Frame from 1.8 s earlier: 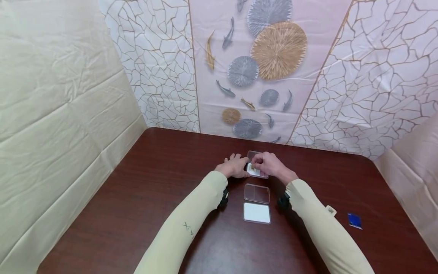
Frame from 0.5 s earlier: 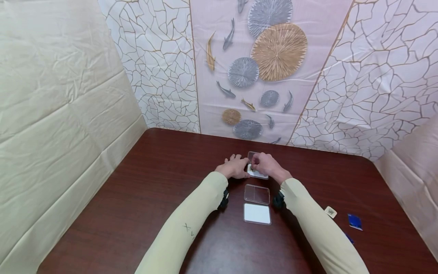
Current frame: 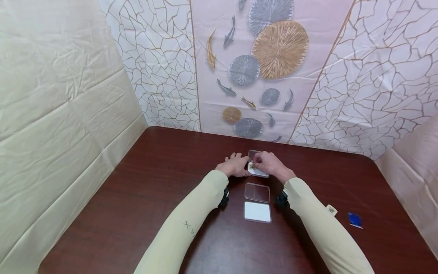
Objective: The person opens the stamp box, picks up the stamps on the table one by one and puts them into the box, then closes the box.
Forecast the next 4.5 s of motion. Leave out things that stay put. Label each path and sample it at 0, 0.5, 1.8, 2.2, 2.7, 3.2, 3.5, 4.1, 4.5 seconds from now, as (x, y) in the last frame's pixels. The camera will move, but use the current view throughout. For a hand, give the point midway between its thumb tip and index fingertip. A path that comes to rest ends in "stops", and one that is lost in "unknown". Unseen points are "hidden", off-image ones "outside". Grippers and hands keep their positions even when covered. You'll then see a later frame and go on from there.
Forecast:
right hand: (258, 164) (265, 166) (287, 176) (297, 179) (311, 187) (322, 196) (327, 201) (330, 204) (330, 206)

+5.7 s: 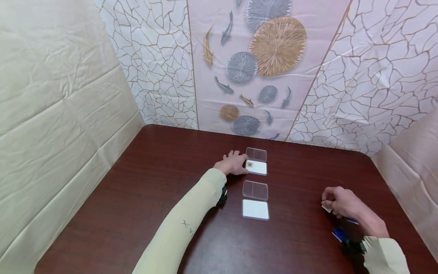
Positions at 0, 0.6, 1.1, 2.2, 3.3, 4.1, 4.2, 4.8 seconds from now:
small beige stamp: (327, 207) (320, 198) (313, 191) (288, 178) (270, 171) (262, 166) stops
right hand: (326, 203) (321, 195) (315, 191) (291, 177) (274, 170) (265, 165) stops

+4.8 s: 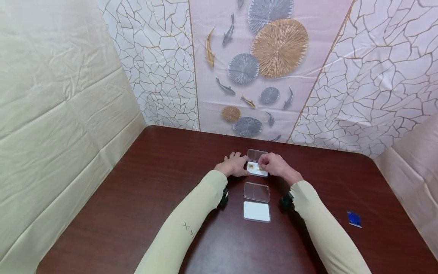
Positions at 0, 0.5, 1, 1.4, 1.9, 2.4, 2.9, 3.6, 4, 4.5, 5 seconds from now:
left hand: (253, 166) (253, 166) (253, 166) (253, 166) (254, 165) (258, 173) (259, 185) (253, 198) (252, 202) (249, 204) (249, 211)
right hand: (264, 166) (264, 166) (264, 166) (268, 166) (275, 170) (285, 177) (298, 184) (325, 195) (342, 201) (351, 207) (353, 215)

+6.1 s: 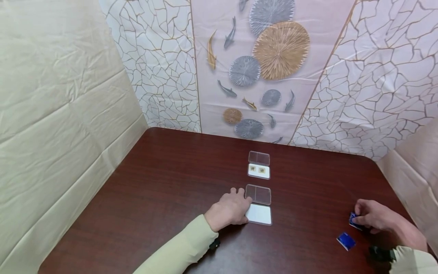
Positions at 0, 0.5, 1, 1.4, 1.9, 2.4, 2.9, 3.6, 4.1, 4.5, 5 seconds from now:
blue stamp: (356, 221) (356, 221) (355, 222) (354, 222) (347, 214) (344, 210) (330, 202) (308, 200) (289, 198) (280, 201) (268, 206)
right hand: (356, 217) (356, 216) (356, 218) (355, 217) (349, 209) (344, 206) (329, 197) (308, 195) (293, 194) (284, 197) (272, 202)

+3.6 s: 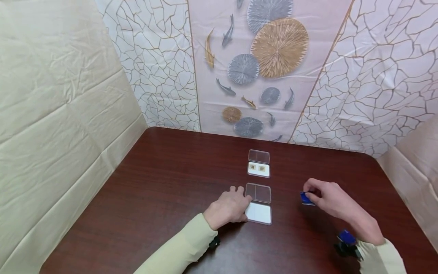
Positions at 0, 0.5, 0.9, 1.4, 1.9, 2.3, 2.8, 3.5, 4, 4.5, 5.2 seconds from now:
blue stamp: (307, 199) (288, 197) (280, 200) (268, 205) (258, 208) (255, 208) stops
right hand: (308, 193) (292, 192) (283, 196) (272, 201) (264, 204) (261, 205) (258, 205) (257, 205) (256, 205) (257, 205) (270, 204)

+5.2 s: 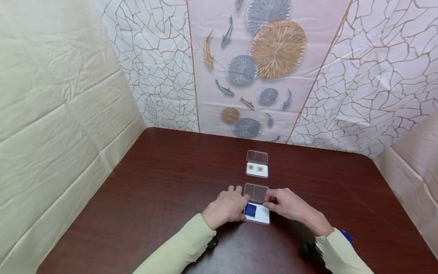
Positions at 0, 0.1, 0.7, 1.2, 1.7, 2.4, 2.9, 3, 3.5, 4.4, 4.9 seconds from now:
right hand: (269, 204) (271, 204) (289, 206) (307, 212) (326, 217) (344, 230) (347, 234) (347, 234) (349, 235) (353, 233) (352, 229)

